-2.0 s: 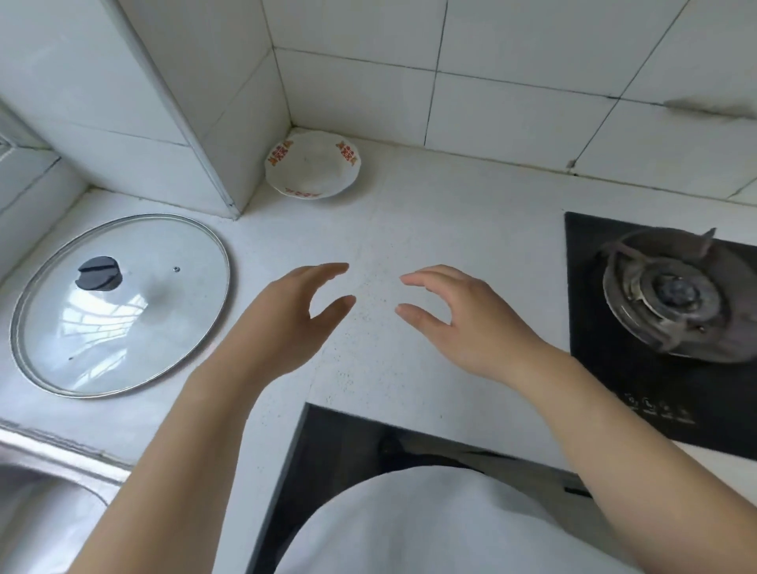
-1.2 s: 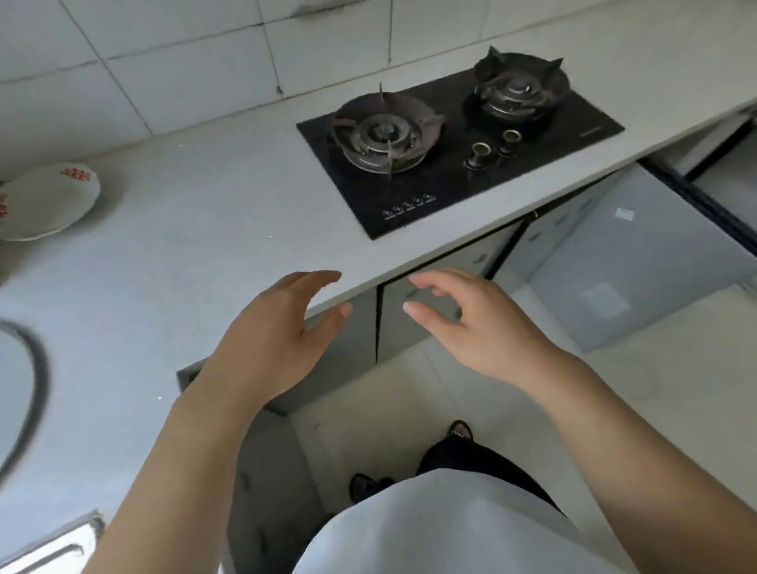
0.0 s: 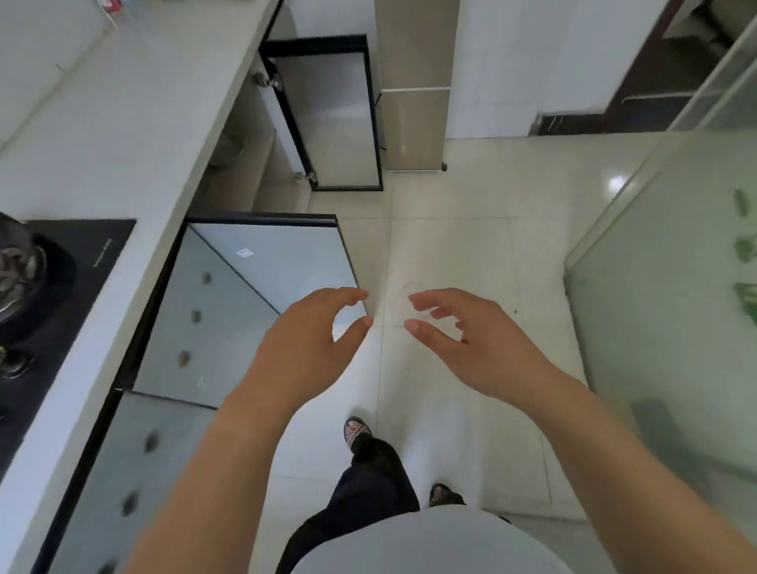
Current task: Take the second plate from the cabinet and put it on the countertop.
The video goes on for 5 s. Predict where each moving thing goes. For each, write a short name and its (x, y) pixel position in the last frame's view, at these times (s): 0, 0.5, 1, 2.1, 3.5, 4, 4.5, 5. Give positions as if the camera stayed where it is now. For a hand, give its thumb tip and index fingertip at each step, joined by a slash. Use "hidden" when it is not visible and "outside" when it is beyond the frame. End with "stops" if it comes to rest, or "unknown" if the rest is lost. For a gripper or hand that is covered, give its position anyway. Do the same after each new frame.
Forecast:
left hand: (369, 314)/(370, 285) (325, 152)/(332, 139) (372, 77)/(374, 71) outside (242, 81)/(232, 91) (253, 171)/(244, 175) (261, 203)/(246, 203) (261, 212)/(244, 211)
right hand: (407, 320)/(406, 297) (358, 142)/(367, 135) (401, 58)/(405, 60) outside (246, 63)/(236, 75) (260, 163)/(253, 168) (260, 190)/(253, 191) (236, 187)/(231, 185)

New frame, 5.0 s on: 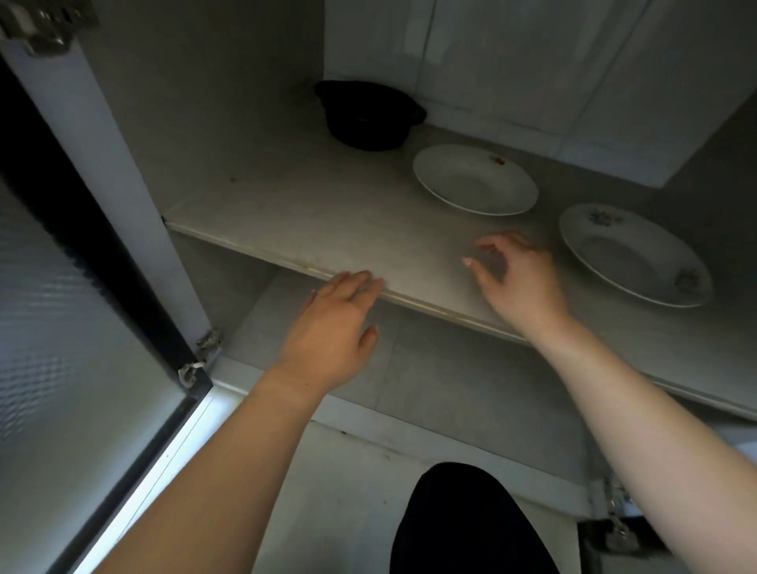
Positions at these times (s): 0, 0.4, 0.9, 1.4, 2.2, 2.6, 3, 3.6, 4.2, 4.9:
white plate with orange fruit print: (475, 180) (474, 177) (476, 190) (485, 241) (494, 267) (489, 272) (480, 285) (428, 297) (272, 330) outside
left hand: (375, 325)/(380, 275) (389, 304)/(383, 271) (386, 304)/(385, 263) (391, 293)/(388, 255) (437, 271)/(425, 233) (427, 273)/(419, 234) (416, 285)/(420, 247) (356, 305)/(353, 260) (194, 360)/(179, 306) outside
right hand: (468, 260)/(477, 248) (463, 218)/(471, 200) (475, 222)/(471, 224) (489, 297)/(490, 285) (545, 288)/(552, 268) (531, 297)/(552, 263) (522, 304)/(540, 271) (476, 307)/(499, 264) (344, 329)/(350, 277) (183, 345)/(217, 241)

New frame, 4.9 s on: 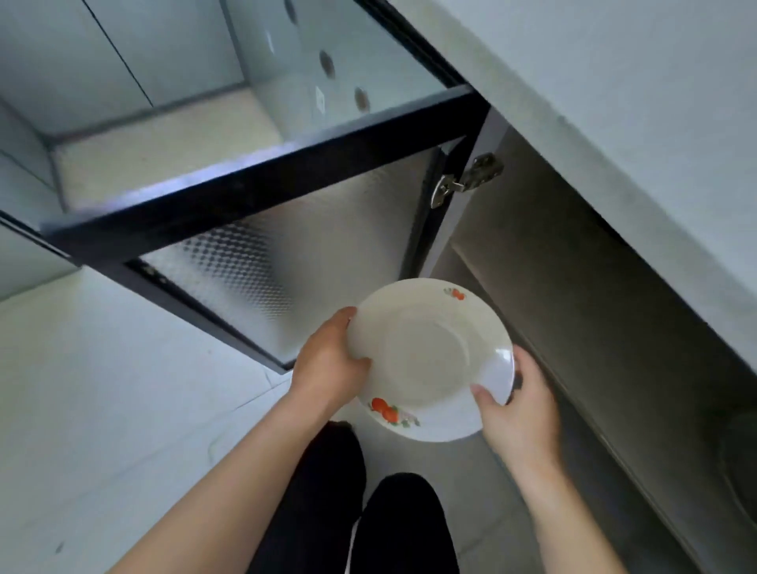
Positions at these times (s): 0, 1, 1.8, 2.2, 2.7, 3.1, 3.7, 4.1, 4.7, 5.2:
white plate with orange fruit print: (429, 360) hidden hidden hidden outside outside outside outside outside outside

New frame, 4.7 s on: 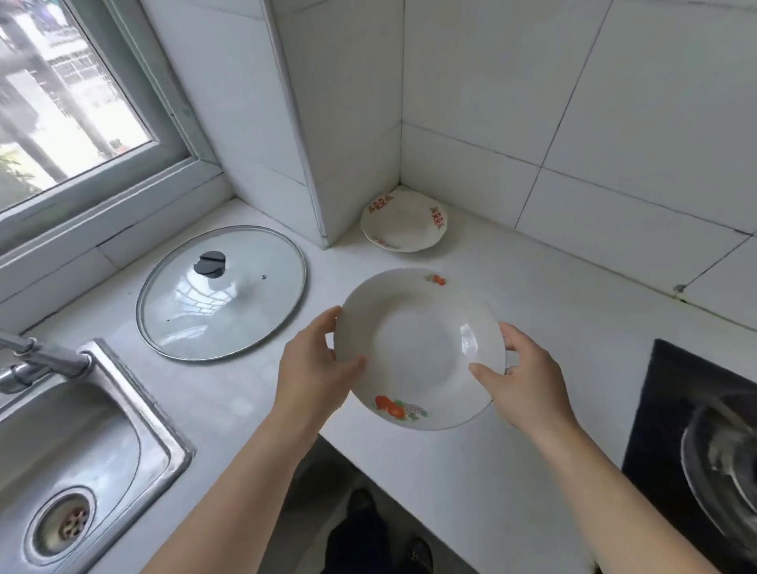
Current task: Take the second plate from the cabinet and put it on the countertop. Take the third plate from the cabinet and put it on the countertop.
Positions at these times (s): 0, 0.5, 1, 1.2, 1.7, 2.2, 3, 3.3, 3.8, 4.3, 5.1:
white plate with orange fruit print: (420, 348) (415, 253) (408, 225) (405, 223) (407, 226) (404, 216) (404, 214) (401, 209) (401, 214) (401, 214) hidden
left hand: (359, 359)/(357, 310) (363, 255)/(369, 227) (374, 228)/(368, 212) (374, 225)/(366, 210) (376, 227)/(369, 210) (384, 234)/(379, 214) (400, 243)/(406, 239) (402, 239)/(404, 235) (421, 245)/(423, 243) (627, 403)/(626, 390) unknown
right hand: (474, 365)/(479, 333) (457, 261)/(466, 236) (440, 224)/(445, 209) (435, 221)/(441, 209) (433, 227)/(441, 215) (431, 230)/(439, 217) (415, 244)/(414, 241) (416, 237)/(421, 227) (453, 271)/(464, 261) (661, 466)/(678, 446) unknown

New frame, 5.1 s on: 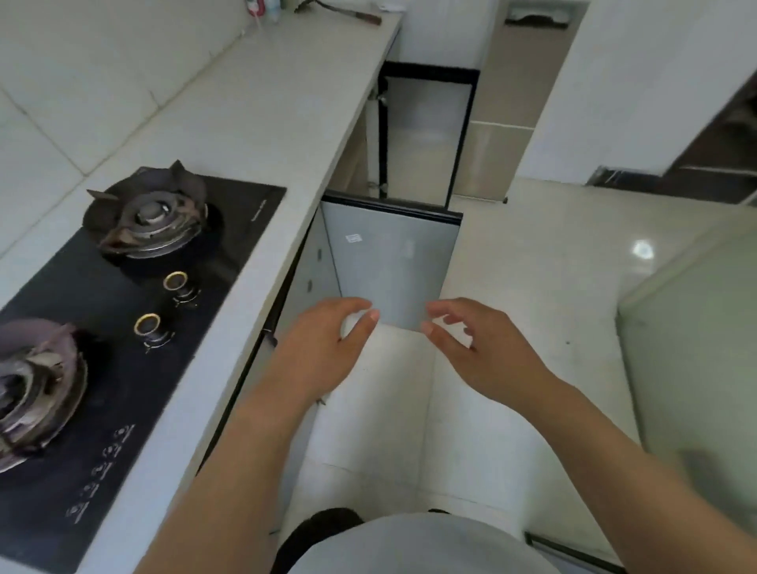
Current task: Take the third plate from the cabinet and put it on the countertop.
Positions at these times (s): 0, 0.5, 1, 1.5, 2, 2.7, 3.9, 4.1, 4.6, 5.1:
left hand: (374, 309)/(373, 297) (450, 198)/(448, 197) (501, 112)/(498, 118) (554, 85)/(547, 91) (528, 67)/(519, 72) (442, 14)/(435, 18) (392, 94)/(383, 98) (383, 120)/(375, 122) (364, 169)/(357, 171) (355, 168)/(343, 173)
right hand: (423, 324)/(419, 307) (490, 216)/(489, 209) (528, 125)/(529, 124) (577, 83)/(573, 85) (553, 63)/(547, 64) (460, 11)/(452, 14) (395, 88)/(387, 90) (386, 113)/(378, 114) (370, 159)/(364, 159) (350, 150)/(346, 146)

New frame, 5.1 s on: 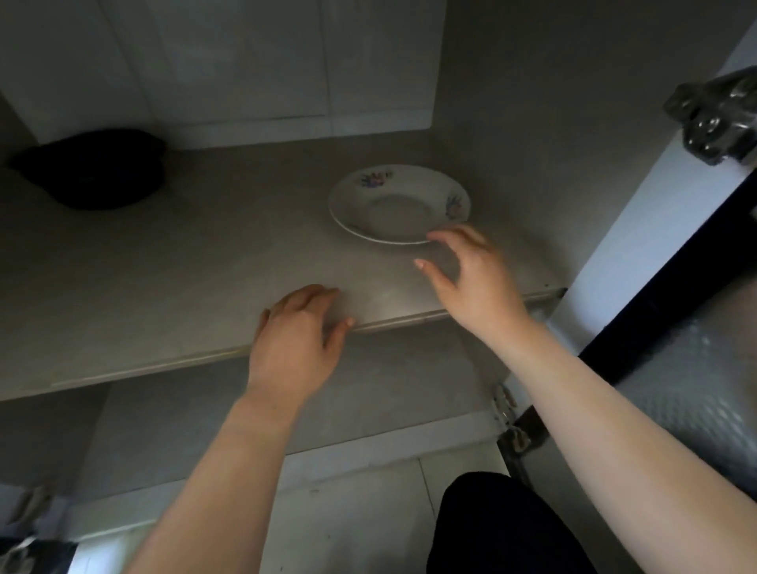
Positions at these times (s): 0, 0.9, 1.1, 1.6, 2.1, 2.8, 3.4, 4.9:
white plate with blue and pink flowers: (399, 204) (402, 215) (407, 231) (411, 260) (411, 259) (393, 284) (390, 303) outside
left hand: (351, 318)/(334, 297) (334, 331)/(337, 302) (326, 321)/(320, 282) (341, 283)/(330, 253) (347, 285)/(342, 240) (330, 303)/(328, 259) (329, 320)/(312, 272) outside
right hand: (421, 260)/(430, 241) (416, 261)/(415, 257) (422, 282)/(422, 277) (427, 323)/(432, 310) (464, 281)/(476, 246) (455, 284)/(462, 255) (452, 301)/(457, 267) (87, 412)/(73, 368)

